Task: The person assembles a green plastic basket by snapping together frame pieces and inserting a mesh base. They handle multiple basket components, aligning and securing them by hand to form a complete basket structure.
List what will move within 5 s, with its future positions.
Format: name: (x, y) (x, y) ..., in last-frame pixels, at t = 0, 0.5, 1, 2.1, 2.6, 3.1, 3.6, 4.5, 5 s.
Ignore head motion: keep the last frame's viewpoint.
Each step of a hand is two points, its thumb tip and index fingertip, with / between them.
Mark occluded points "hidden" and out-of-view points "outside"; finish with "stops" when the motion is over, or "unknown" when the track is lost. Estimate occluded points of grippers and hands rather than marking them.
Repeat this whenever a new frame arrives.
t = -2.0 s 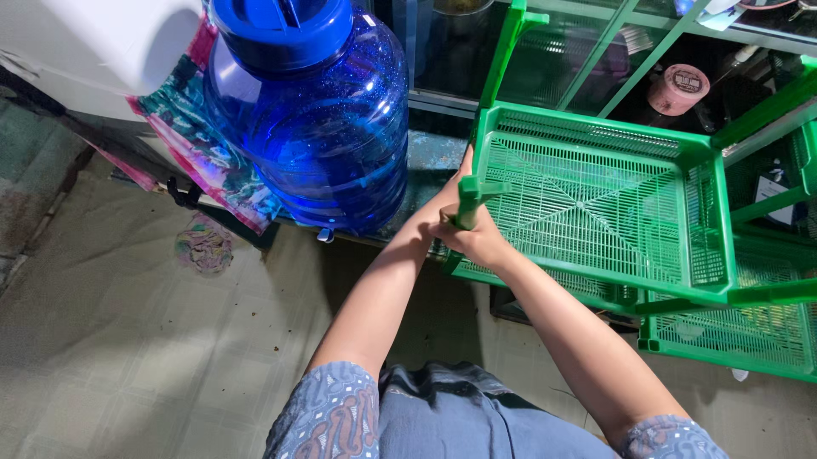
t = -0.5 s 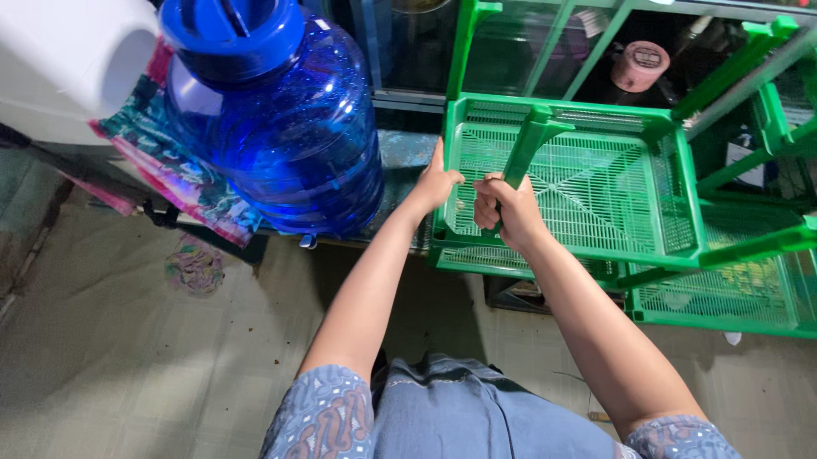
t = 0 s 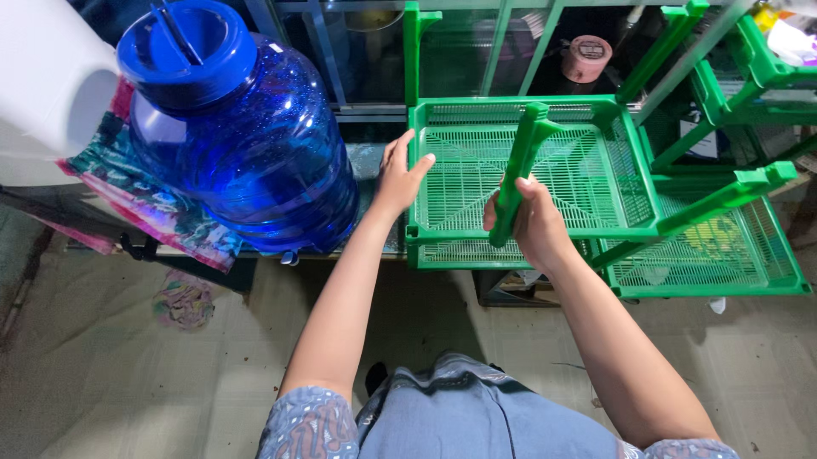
green plastic rack post: (517, 175) (546, 160) (518, 180) stops
green plastic rack post: (721, 200) (721, 200) (721, 200) (721, 200) (721, 200) (697, 189) (692, 204) (695, 207) (695, 199)
left hand: (430, 158)/(412, 130) (509, 193)/(508, 167) (514, 203)/(509, 180) (618, 202)/(629, 176) (652, 208)/(666, 177) (634, 248)/(641, 183) (601, 228)/(629, 204) (593, 230)/(632, 208) (590, 230)/(630, 207)
right hand: (520, 178)/(502, 186) (539, 194)/(553, 157) (519, 205)/(527, 198) outside (645, 241)/(674, 209) (659, 197)/(660, 197) (652, 191)/(660, 213) (664, 188)/(663, 217) (661, 195)/(664, 209)

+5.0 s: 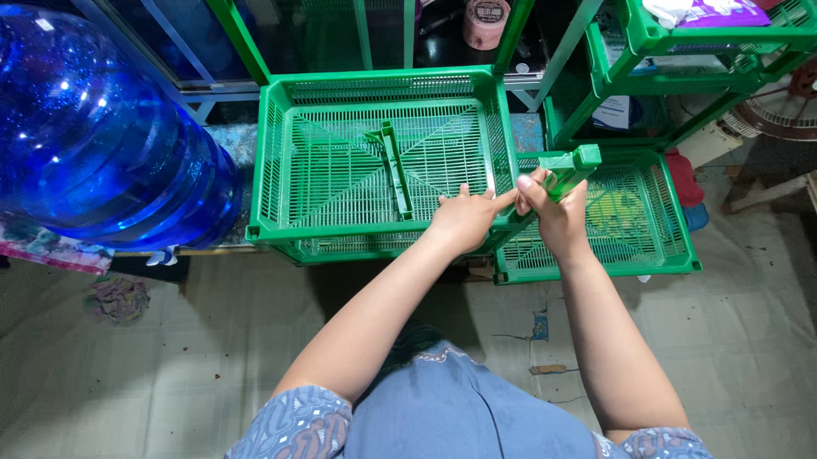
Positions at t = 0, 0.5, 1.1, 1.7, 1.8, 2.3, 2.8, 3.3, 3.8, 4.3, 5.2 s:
green plastic rack post: (557, 182) (561, 186) (575, 177) (550, 178) (555, 174) (581, 177) (573, 183) (553, 187) (541, 177) (524, 169) (528, 201)
left hand: (480, 214)/(520, 187) (524, 239)/(518, 186) (519, 235)/(518, 155) (520, 231)/(521, 153) (522, 230)/(521, 152) (518, 231)/(520, 150) (523, 235)/(523, 150) (539, 229)/(548, 135) (576, 187)/(537, 197) (552, 184)/(522, 189) (552, 216)/(525, 210)
right hand: (523, 180)/(530, 194) (521, 178)/(530, 202) (540, 163)/(545, 195) (518, 170)/(526, 197) (518, 169)/(530, 197) (542, 173)/(553, 195) (533, 178)/(539, 191) (499, 231)/(535, 186) (487, 203)/(506, 181) (480, 206)/(488, 192) (484, 195)/(493, 194)

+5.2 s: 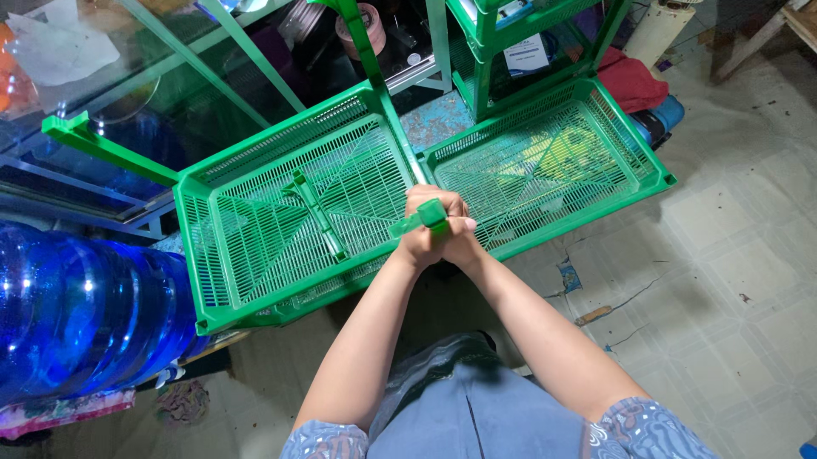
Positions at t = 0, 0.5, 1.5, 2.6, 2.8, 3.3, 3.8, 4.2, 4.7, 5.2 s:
green plastic rack post: (437, 223) (422, 173) (450, 216) (495, 132) (435, 117) (363, 152) (361, 193) (375, 211) stops
left hand: (469, 225)/(445, 227) (452, 190)/(426, 197) (475, 221)/(451, 221) (505, 167)/(498, 153) (469, 132)/(465, 152) (377, 174)/(359, 145) (369, 207)/(321, 176) (343, 190)/(333, 168) (380, 169)/(359, 158) (390, 130)/(349, 100)
right hand: (411, 221)/(419, 218) (418, 228)/(422, 217) (411, 223)/(414, 208) (414, 223)/(429, 179) (414, 220)/(418, 199) (423, 221)/(418, 189) (425, 227)/(419, 194) (425, 228)/(421, 196) (419, 231)/(418, 190) (443, 193)/(439, 155)

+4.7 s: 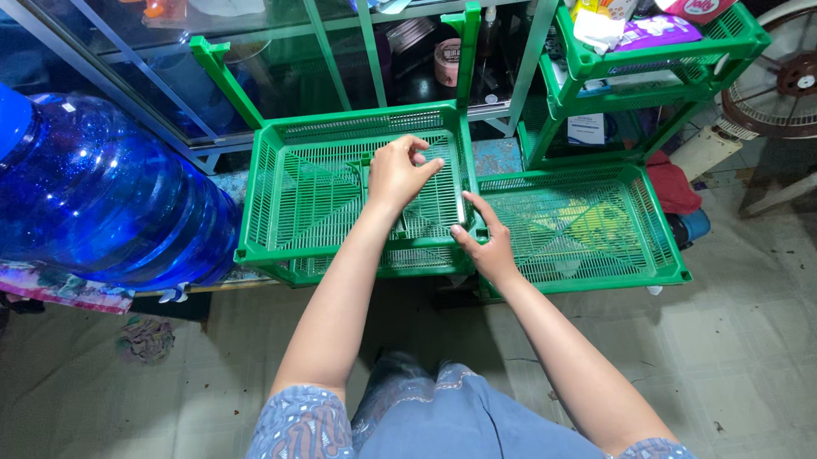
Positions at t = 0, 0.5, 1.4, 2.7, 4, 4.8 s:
green plastic rack post: (467, 59) (467, 59) (467, 59) (476, 68) (478, 79) (472, 44)
left hand: (441, 163)/(424, 149) (456, 137)/(430, 101) (483, 148)/(434, 97) (474, 162)/(437, 103) (474, 165)/(439, 100) (473, 154)/(435, 90)
right hand: (454, 228)/(465, 194) (486, 204)/(493, 171) (471, 82)/(481, 47) (449, 79)/(466, 94) (441, 89)/(452, 99) (439, 58)/(447, 64)

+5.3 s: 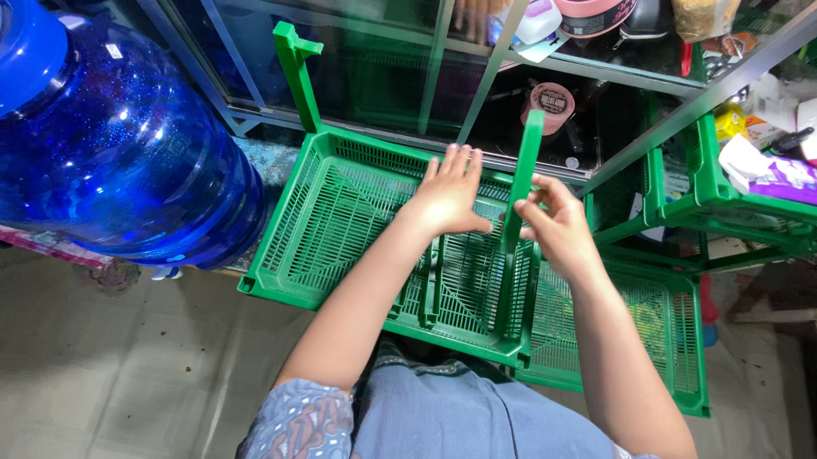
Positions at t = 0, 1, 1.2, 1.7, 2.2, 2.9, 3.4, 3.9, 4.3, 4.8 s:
green plastic rack post: (522, 180) (476, 259) (424, 210) stops
green plastic rack post: (299, 78) (299, 78) (299, 78) (299, 78) (299, 78) (299, 78) (299, 78) (297, 99) (309, 99) (316, 83)
left hand: (488, 231)/(475, 147) (415, 269)/(387, 211) (416, 268)/(389, 211) (417, 269)/(389, 210) (418, 269)/(389, 209) (356, 258)/(333, 193) (320, 172)/(273, 129) (333, 181)/(332, 140) (335, 181)/(332, 135) (328, 179)/(328, 123)
right hand: (519, 203)/(524, 175) (470, 293)/(473, 265) (484, 302)/(475, 280) (515, 289)/(489, 268) (510, 284)/(487, 265) (427, 249)/(420, 225) (322, 155)/(329, 120) (275, 106)/(276, 83) (271, 98)/(294, 119) (284, 93)/(297, 103)

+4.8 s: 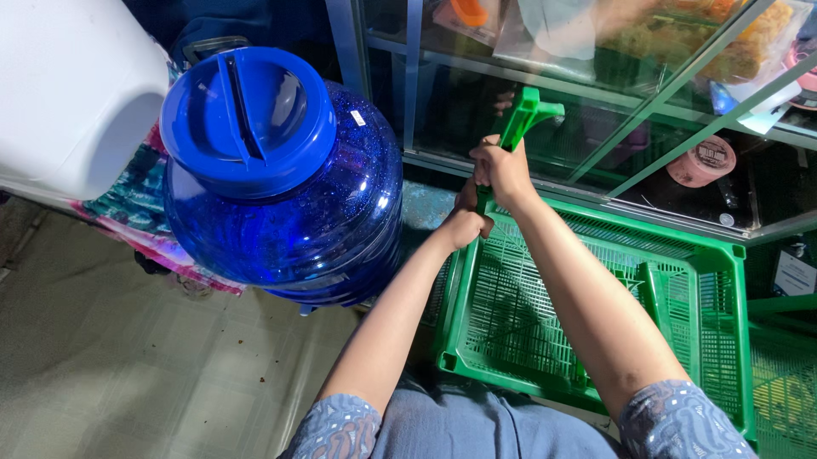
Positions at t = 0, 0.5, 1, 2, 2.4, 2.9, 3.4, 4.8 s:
green plastic rack post: (507, 144) (499, 167) (490, 131) (607, 168) (647, 257) (628, 311) (625, 325) (678, 338)
left hand: (486, 230)/(485, 174) (484, 232)/(484, 184) (486, 232)/(488, 180) (491, 223)/(490, 186) (487, 220)/(479, 173) (536, 251)/(544, 206) (606, 350)/(601, 307) (686, 369)/(678, 341)
right hand: (473, 150)/(488, 162) (475, 168)/(483, 176) (468, 142)/(476, 152) (567, 176)/(580, 182) (633, 281)/(632, 261) (610, 329)/(637, 312) (612, 357)/(640, 333) (680, 395)/(690, 364)

